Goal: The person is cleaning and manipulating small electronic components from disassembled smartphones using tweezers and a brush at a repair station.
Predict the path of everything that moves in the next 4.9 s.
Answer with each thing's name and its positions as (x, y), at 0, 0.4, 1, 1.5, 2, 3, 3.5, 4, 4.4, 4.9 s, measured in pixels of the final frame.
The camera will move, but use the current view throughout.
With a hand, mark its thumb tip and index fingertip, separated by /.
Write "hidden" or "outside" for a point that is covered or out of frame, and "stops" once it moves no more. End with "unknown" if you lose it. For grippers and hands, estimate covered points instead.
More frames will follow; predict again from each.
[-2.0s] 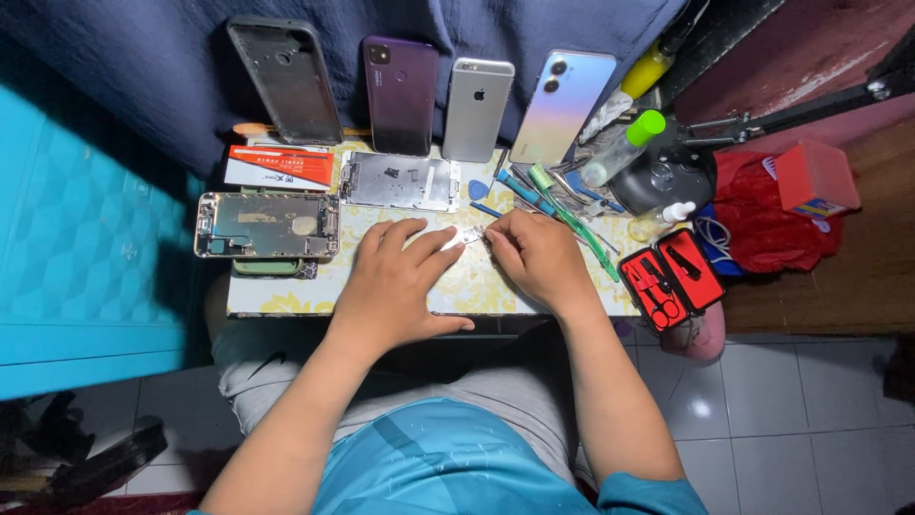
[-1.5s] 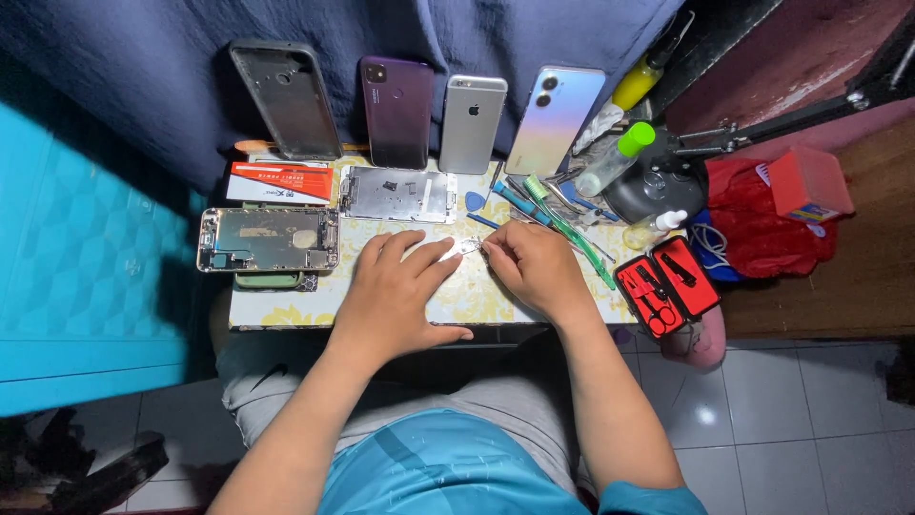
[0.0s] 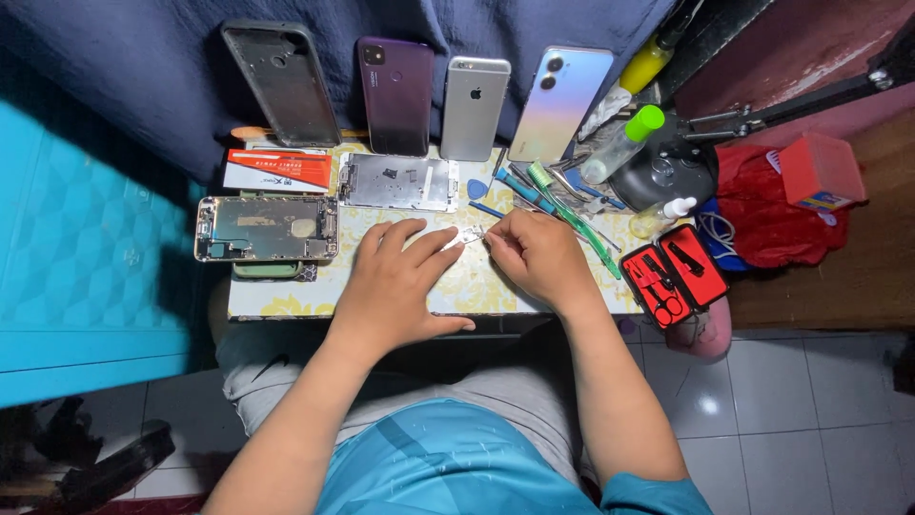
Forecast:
left hand: (469, 323)/(457, 250) (468, 324)/(457, 252) (469, 322)/(459, 250) (470, 324)/(458, 250) (468, 323)/(459, 249) (449, 248)/(450, 232) (449, 246)/(447, 238) stops

